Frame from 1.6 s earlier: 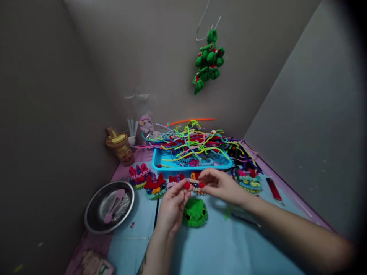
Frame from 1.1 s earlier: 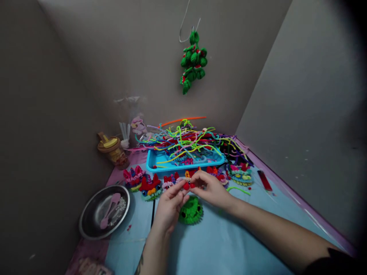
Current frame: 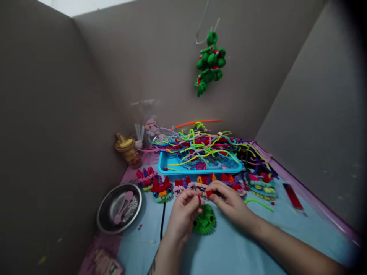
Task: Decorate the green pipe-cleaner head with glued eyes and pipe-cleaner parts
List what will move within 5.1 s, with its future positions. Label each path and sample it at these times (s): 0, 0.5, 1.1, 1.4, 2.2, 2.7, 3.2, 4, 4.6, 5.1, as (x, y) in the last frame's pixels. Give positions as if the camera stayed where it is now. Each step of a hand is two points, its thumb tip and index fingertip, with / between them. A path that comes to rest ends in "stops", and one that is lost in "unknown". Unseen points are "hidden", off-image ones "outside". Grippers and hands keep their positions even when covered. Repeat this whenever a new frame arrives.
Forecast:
small red pom-pom: (198, 199) (185, 197) (172, 194) (174, 193) (174, 193) (175, 192) (177, 190) (172, 190) (165, 185) (197, 197)
bunch of colorful pipe cleaners: (198, 143) (198, 143) (198, 143) (195, 141) (184, 132) (195, 141) stops
clear plastic bag with pink cartoon print: (150, 126) (150, 126) (150, 126) (154, 124) (164, 102) (153, 124) stops
left hand: (200, 196)/(200, 195) (190, 192)/(193, 196) (170, 189)/(173, 195) (171, 187)/(174, 197) (172, 191)/(173, 197) (172, 189)/(174, 197) (173, 187)/(175, 197) (170, 185)/(173, 192) (166, 184)/(165, 182) (200, 198)/(198, 192)
right hand: (208, 194)/(205, 195) (198, 197)/(184, 193) (149, 151)/(149, 148) (155, 139)/(157, 138) (157, 117)/(160, 116) (151, 146)/(148, 137) (174, 173)/(177, 178) (170, 155)/(167, 153) (165, 165)/(165, 166) (206, 199)/(198, 198)

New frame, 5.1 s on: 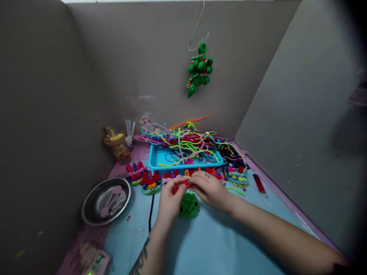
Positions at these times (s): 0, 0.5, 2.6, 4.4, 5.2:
small red pom-pom: (185, 184) (196, 190) (162, 177) (150, 177) (209, 202)
bunch of colorful pipe cleaners: (185, 141) (185, 141) (182, 132) (186, 139) (186, 139)
left hand: (188, 184)/(186, 180) (200, 191)/(196, 187) (160, 180)/(162, 180) (146, 174)/(151, 175) (213, 201)/(209, 198)
right hand: (193, 185)/(186, 184) (201, 195)/(199, 192) (180, 146)/(181, 146) (198, 161)/(199, 162) (213, 206)/(217, 200)

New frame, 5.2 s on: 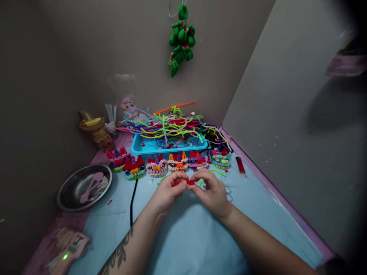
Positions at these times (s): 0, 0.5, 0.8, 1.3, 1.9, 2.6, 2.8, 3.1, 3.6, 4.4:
small red pom-pom: (186, 182) (186, 180) (165, 170) (166, 196) (174, 192) stops
small red pom-pom: (192, 183) (194, 178) (186, 184) (180, 203) (180, 204) (177, 190) stops
left hand: (189, 180)/(187, 179) (188, 181)/(187, 178) (169, 174)/(169, 171) (165, 198)/(166, 196) (169, 198)/(172, 195) (173, 196)/(173, 194) (173, 196)/(174, 194) (171, 197)/(172, 196) (167, 194)/(165, 192) (169, 196)/(170, 195)
right hand: (190, 185)/(193, 180) (196, 180)/(192, 180) (191, 180)/(188, 180) (182, 194)/(179, 197) (181, 202)/(179, 204) (181, 190)/(177, 190) (181, 189)/(177, 190) (190, 183)/(183, 181) (185, 192)/(178, 175) (178, 192)/(174, 180)

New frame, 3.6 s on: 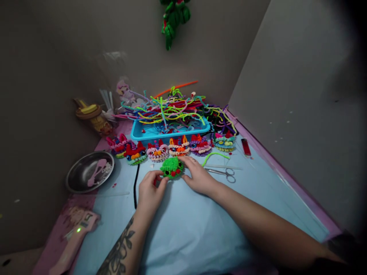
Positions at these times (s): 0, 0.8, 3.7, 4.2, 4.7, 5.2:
left hand: (166, 177)/(164, 175) (169, 179)/(170, 178) (139, 174)/(138, 172) (143, 178)/(140, 172) (145, 184)/(141, 174) (150, 181)/(151, 172)

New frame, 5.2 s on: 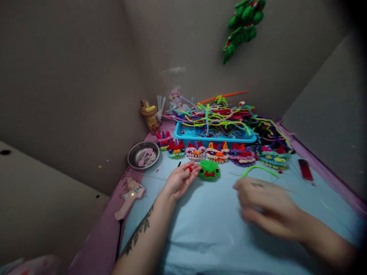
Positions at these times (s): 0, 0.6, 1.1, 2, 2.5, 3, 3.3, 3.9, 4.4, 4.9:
pink hot glue gun: (132, 193) (132, 193) (132, 193) (132, 193) (133, 191) (184, 186) (221, 183) (255, 164) (244, 184) (243, 188)
left hand: (193, 171)/(193, 164) (222, 184)/(221, 193) (202, 167)/(205, 173) (207, 177)/(208, 175) (143, 199)/(130, 195) unknown
right hand: (235, 200)/(232, 196) (223, 189)/(214, 182) (241, 167)/(236, 172) (221, 176)/(216, 174) (224, 179)/(218, 178) (216, 236)/(200, 217) (230, 198)/(207, 190) (251, 170)/(244, 166) (236, 183)/(229, 181) (236, 190)/(229, 185)

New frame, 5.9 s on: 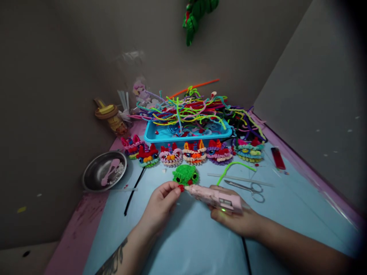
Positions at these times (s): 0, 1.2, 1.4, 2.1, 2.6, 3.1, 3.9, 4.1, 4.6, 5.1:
pink hot glue gun: (218, 200) (217, 200) (216, 199) (235, 181) (229, 183) (223, 182) (216, 178) (216, 178) (224, 174) (226, 180)
left hand: (182, 188)/(181, 192) (181, 188)/(179, 192) (182, 189)/(180, 194) (180, 189)/(181, 188) (183, 187)/(183, 185) (180, 182)/(178, 175) (184, 180)/(181, 167) (185, 180)/(181, 167) (178, 182)/(177, 178) (191, 182)/(190, 182)
right hand: (209, 213)/(204, 206) (209, 213)/(199, 201) (208, 211)/(196, 196) (219, 188)/(216, 186) (215, 192)/(212, 188) (212, 192)/(204, 180) (209, 188)/(198, 181) (208, 188)/(198, 179) (216, 183)/(207, 177) (215, 188)/(204, 180)

